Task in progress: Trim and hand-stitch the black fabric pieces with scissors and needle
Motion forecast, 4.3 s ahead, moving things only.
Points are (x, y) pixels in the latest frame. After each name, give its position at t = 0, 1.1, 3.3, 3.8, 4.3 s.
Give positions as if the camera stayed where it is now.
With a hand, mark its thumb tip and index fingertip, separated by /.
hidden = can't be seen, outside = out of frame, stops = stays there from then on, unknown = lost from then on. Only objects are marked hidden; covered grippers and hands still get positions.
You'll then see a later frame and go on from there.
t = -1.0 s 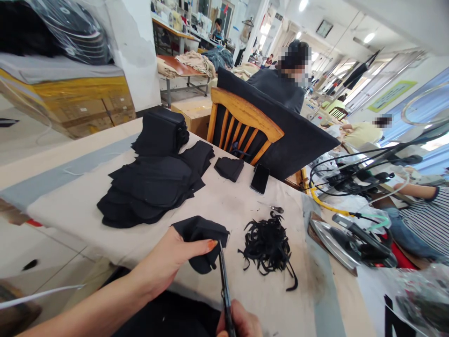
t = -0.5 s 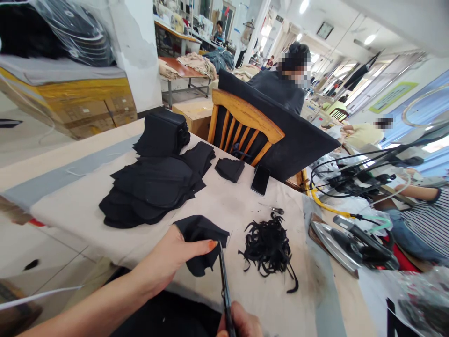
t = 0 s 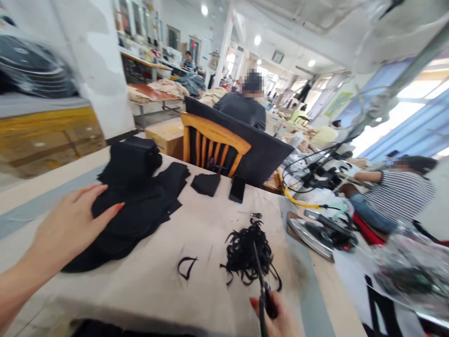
large tailor's scissors: (263, 288) (309, 286) stops
loose stack of black fabric pieces: (119, 227) (119, 227) (202, 241) (202, 240) (206, 238)
pile of black fabric trimmings: (248, 253) (251, 253) (261, 254) stops
left hand: (128, 204)/(120, 190) (157, 239)/(162, 228) (197, 226)/(200, 222) (185, 228)/(188, 222) (188, 232)/(189, 226)
right hand: (254, 295)/(259, 302) (245, 258)/(245, 244) (211, 255)/(217, 246) (225, 265)/(225, 261) (226, 268)/(224, 270)

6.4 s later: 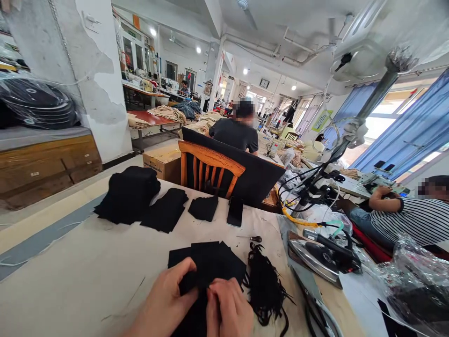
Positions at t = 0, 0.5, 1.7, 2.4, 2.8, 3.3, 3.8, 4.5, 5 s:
black fabric piece: (196, 290) (197, 285) (198, 287) (196, 296) (192, 296) (193, 301) (194, 304) (197, 318) (197, 320)
left hand: (196, 285)/(196, 284) (192, 283)/(192, 268) (197, 282)/(187, 284) (195, 283)/(187, 291) (198, 282)/(204, 280) (196, 280)/(185, 294) (197, 292)/(190, 301) (202, 295)/(201, 292) (206, 301)/(204, 284)
right hand: (216, 292)/(206, 290) (212, 299)/(201, 292) (219, 294)/(211, 277) (215, 291)/(208, 292) (208, 299)/(201, 303) (215, 296)/(207, 287) (198, 317)/(203, 314) (215, 278)/(212, 296) (213, 278)/(210, 295)

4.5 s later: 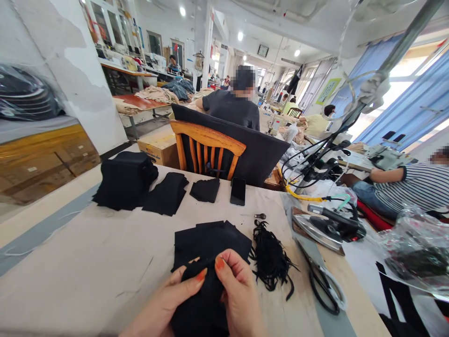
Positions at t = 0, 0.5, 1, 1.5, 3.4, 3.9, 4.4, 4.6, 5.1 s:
black fabric piece: (202, 295) (202, 296) (207, 296) (204, 298) (196, 301) (189, 300) (198, 301) (203, 296) (199, 290)
left hand: (205, 274)/(205, 270) (209, 279)/(208, 262) (211, 273)/(210, 271) (206, 274)/(206, 271) (200, 271)/(202, 277) (200, 263)/(196, 266) (200, 272)/(201, 270) (207, 273)/(208, 267) (198, 274)/(197, 271)
right hand: (218, 256)/(216, 272) (217, 255)/(215, 271) (215, 256)/(220, 270) (208, 263)/(215, 276) (217, 272)/(210, 284) (216, 270)/(208, 278) (223, 276)/(218, 278) (213, 277)/(215, 265) (206, 284)/(209, 286)

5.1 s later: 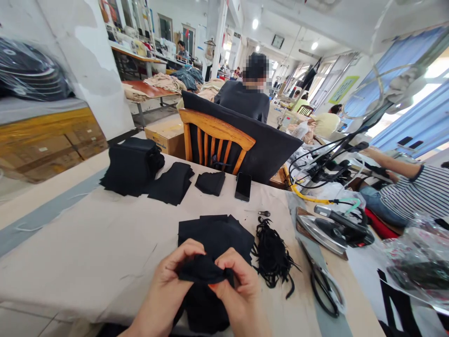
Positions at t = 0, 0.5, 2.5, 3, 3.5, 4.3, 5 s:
black fabric piece: (203, 283) (199, 287) (197, 294) (199, 295) (200, 295) (211, 279) (202, 292)
left hand: (203, 267)/(202, 264) (200, 274)/(209, 272) unknown
right hand: (211, 278)/(215, 280) (219, 282)/(210, 300) (220, 263)/(212, 265) (221, 268)/(212, 278) (225, 270)/(217, 277) (237, 254)/(238, 263) (216, 268)/(213, 277)

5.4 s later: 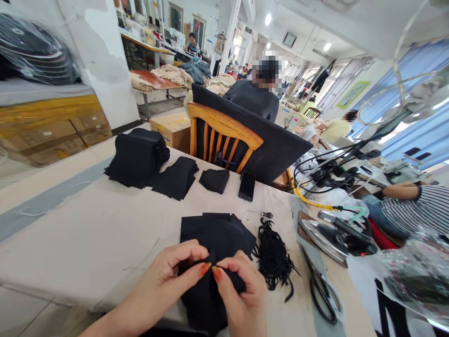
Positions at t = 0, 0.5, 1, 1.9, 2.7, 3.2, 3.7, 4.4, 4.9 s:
black fabric piece: (207, 293) (208, 292) (202, 294) (200, 299) (204, 293) (212, 274) (205, 283) (198, 290) (195, 291)
left hand: (208, 261)/(206, 273) (203, 261)/(194, 271) (203, 260)/(193, 266) (192, 270)/(200, 278) (200, 260)/(188, 262) (192, 240)/(182, 243) (203, 246)/(206, 256) (196, 254)/(194, 272) (198, 258)/(202, 257)
right hand: (221, 269)/(217, 273) (211, 277)/(216, 275) (214, 269)/(212, 271) (213, 274)/(204, 275) (205, 273)/(203, 281) (224, 249)/(223, 252) (214, 249)/(211, 261) (208, 262)/(206, 272) (212, 256)/(210, 263)

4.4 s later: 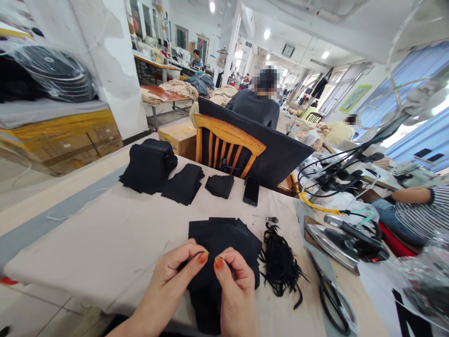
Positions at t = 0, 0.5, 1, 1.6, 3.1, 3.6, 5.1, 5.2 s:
black fabric piece: (208, 286) (206, 287) (203, 276) (191, 257) (180, 260) (188, 258) (184, 264) (184, 262)
left hand: (205, 252)/(204, 269) (207, 256)/(211, 256) (215, 276)/(212, 272) (193, 240)/(191, 243) (195, 255)/(191, 251) (204, 260)/(201, 253) stops
right hand: (217, 259)/(215, 270) (220, 254)/(219, 261) (219, 250)/(218, 271) (203, 273)/(206, 279) (206, 265)/(208, 262) (214, 255)/(211, 261) (209, 264)/(210, 271) (211, 263)/(211, 268)

